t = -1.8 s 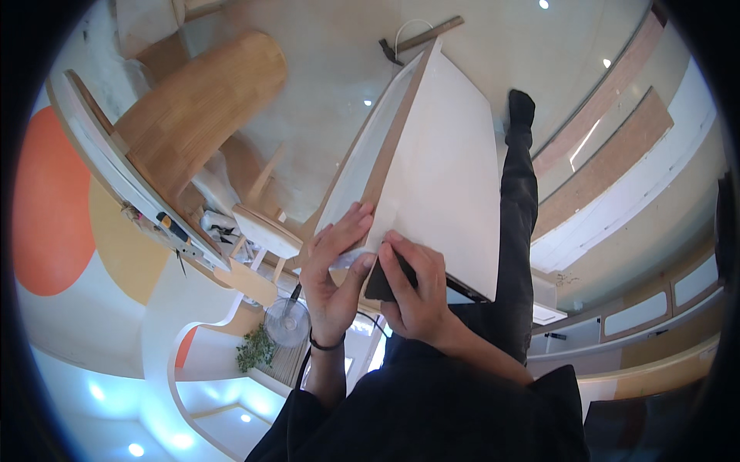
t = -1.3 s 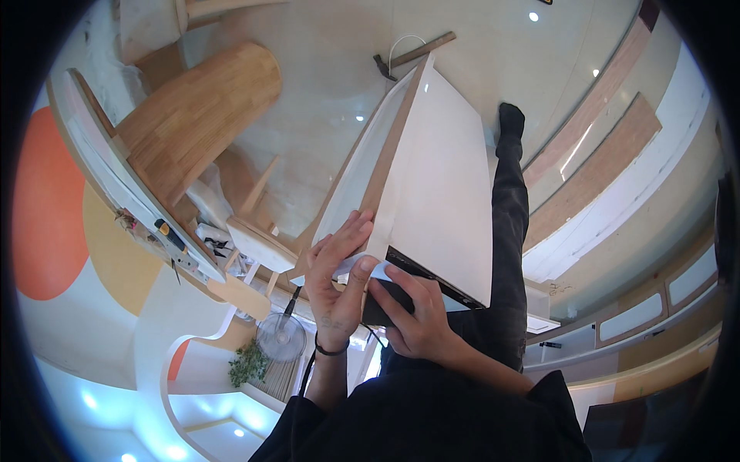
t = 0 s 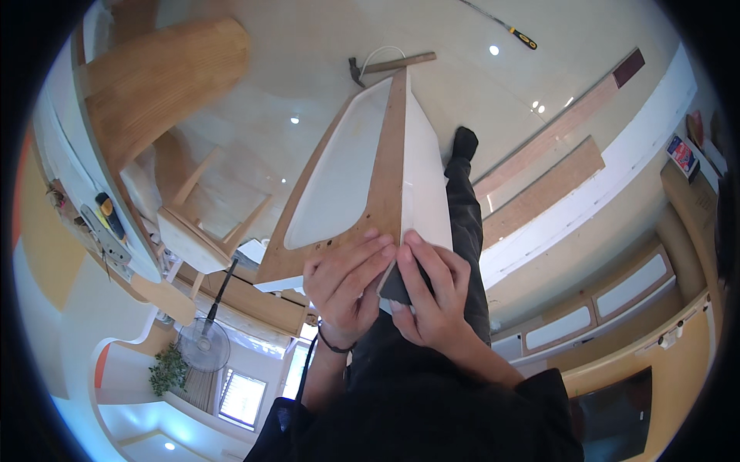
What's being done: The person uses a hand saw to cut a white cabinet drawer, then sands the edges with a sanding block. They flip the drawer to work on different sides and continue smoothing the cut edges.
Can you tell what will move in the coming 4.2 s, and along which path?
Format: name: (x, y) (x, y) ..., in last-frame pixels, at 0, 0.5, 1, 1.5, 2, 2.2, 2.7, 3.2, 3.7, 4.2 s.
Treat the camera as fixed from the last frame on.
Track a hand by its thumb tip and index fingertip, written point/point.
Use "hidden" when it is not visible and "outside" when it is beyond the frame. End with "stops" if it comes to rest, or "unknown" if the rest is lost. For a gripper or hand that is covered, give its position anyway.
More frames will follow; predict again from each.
white drawer with wood-trimmed front: (372, 187) (365, 188) (357, 191) (352, 192) (360, 204) (383, 197) (393, 251) (436, 230) (364, 258) (362, 264)
black sanding block: (401, 281) (403, 285) (408, 283) (413, 280) (472, 295) (490, 267) (479, 266) (432, 275) (495, 209) (468, 194)
left hand: (382, 262)/(389, 247) (373, 269)/(396, 246) (383, 266)/(398, 244) (387, 268)/(400, 246) (408, 275)/(401, 242) (419, 237)/(410, 215) (404, 226)/(395, 204) (386, 220)/(393, 197) (421, 205)/(412, 193) (327, 195)/(308, 176)
right hand: (394, 298)/(396, 249) (394, 296)/(402, 257) (399, 292)/(412, 251) (404, 292)/(418, 251) (455, 301)/(496, 256) (512, 274)/(503, 222) (509, 265)/(481, 210) (426, 292)/(430, 244) (482, 226)/(519, 165) (462, 206)/(446, 135)

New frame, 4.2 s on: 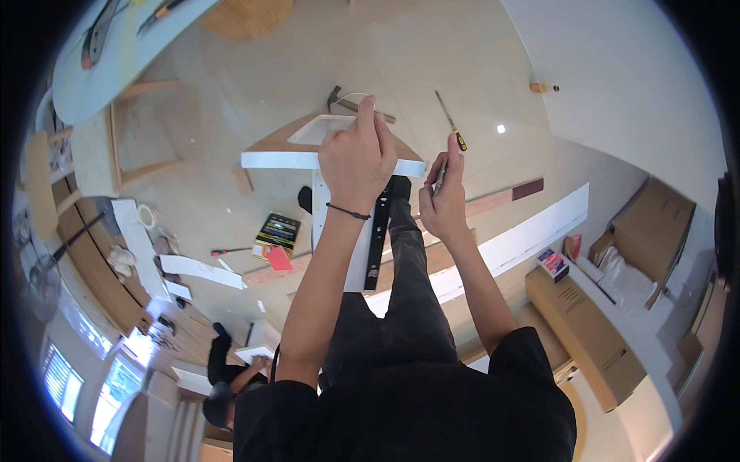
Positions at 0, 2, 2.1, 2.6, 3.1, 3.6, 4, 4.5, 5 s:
white drawer with wood-trimmed front: (353, 191) (343, 219) (342, 221) (344, 215) (341, 223) (341, 226) (340, 174) (333, 177) (339, 188)
black sanding block: (441, 176) (455, 144) (450, 146) (429, 141) (431, 148) (438, 151) (518, 170) (499, 149) (479, 128)
left hand: (376, 122)/(372, 104) (372, 154)/(304, 167) (367, 151)/(304, 165) (351, 151)/(308, 168) (350, 152)/(311, 170) (355, 148)/(312, 166) (421, 132)/(348, 150) (367, 131)/(359, 131) (399, 284)/(383, 286)
right hand: (426, 188)/(452, 134) (439, 150)/(439, 128) (438, 151)/(438, 129) (415, 154)/(417, 130) (418, 159)/(421, 135) (425, 168)/(430, 138) (508, 177)/(506, 159) (509, 136)/(500, 120) (491, 140)/(476, 128)

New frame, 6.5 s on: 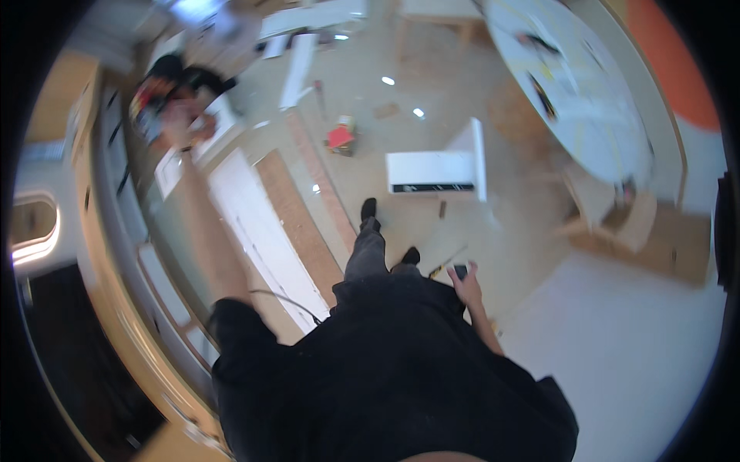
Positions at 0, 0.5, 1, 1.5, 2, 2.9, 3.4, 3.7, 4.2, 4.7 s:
white drawer with wood-trimmed front: (439, 170) (439, 170) (439, 170) (445, 179) (432, 175) (441, 172) (441, 172) (441, 172) (441, 172) (431, 195)
black sanding block: (460, 273) (459, 227) (466, 205) (438, 296) (504, 201) (574, 139) (569, 126) stops
left hand: (189, 112)/(186, 105) (428, 190)/(441, 171) (458, 124)/(459, 113) (468, 131)/(465, 126) (475, 149)/(457, 138) (463, 113)/(460, 116) (308, 136)/(271, 148) unknown
right hand: (454, 272)/(471, 262) (447, 227)/(474, 225) (454, 208)/(482, 213) (431, 290)/(449, 300) (499, 209)/(503, 195) (564, 145)/(574, 137) (559, 137)/(571, 125) (517, 189)/(524, 170) (497, 168)/(498, 163) (450, 156)/(457, 167)

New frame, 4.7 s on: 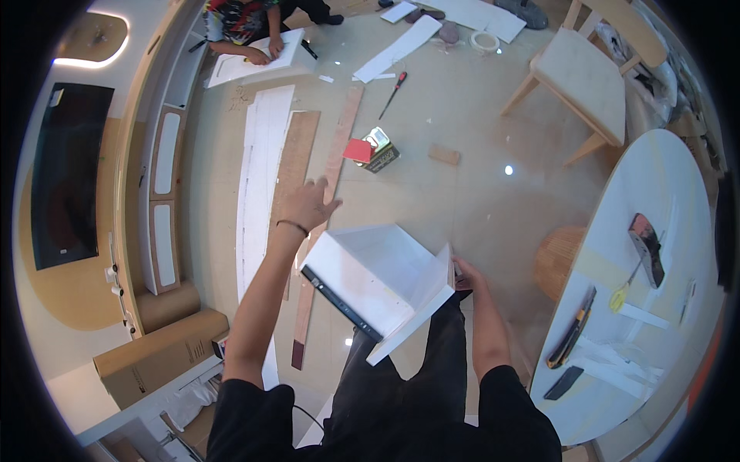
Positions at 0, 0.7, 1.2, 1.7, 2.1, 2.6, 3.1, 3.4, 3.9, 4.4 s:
white drawer with wood-trimmed front: (379, 286) (382, 292) (393, 243) (421, 218) (429, 222) stops
left hand: (336, 202)/(319, 190) (344, 257)/(343, 251) (336, 237)/(338, 220) (368, 207)/(367, 199) (382, 208)/(381, 200) (380, 209)/(379, 202) (379, 207)/(379, 200) (378, 203)/(378, 195) (341, 261)/(334, 249) (331, 296)/(325, 293)
right hand: (453, 258)/(454, 270) (441, 268)/(443, 272) (458, 249)/(463, 250) (465, 244)/(481, 246) (466, 249)/(477, 252) (454, 249)/(465, 255) (444, 247)/(456, 253) (440, 242)/(454, 247) (359, 301)/(360, 288) (371, 282)/(364, 266)

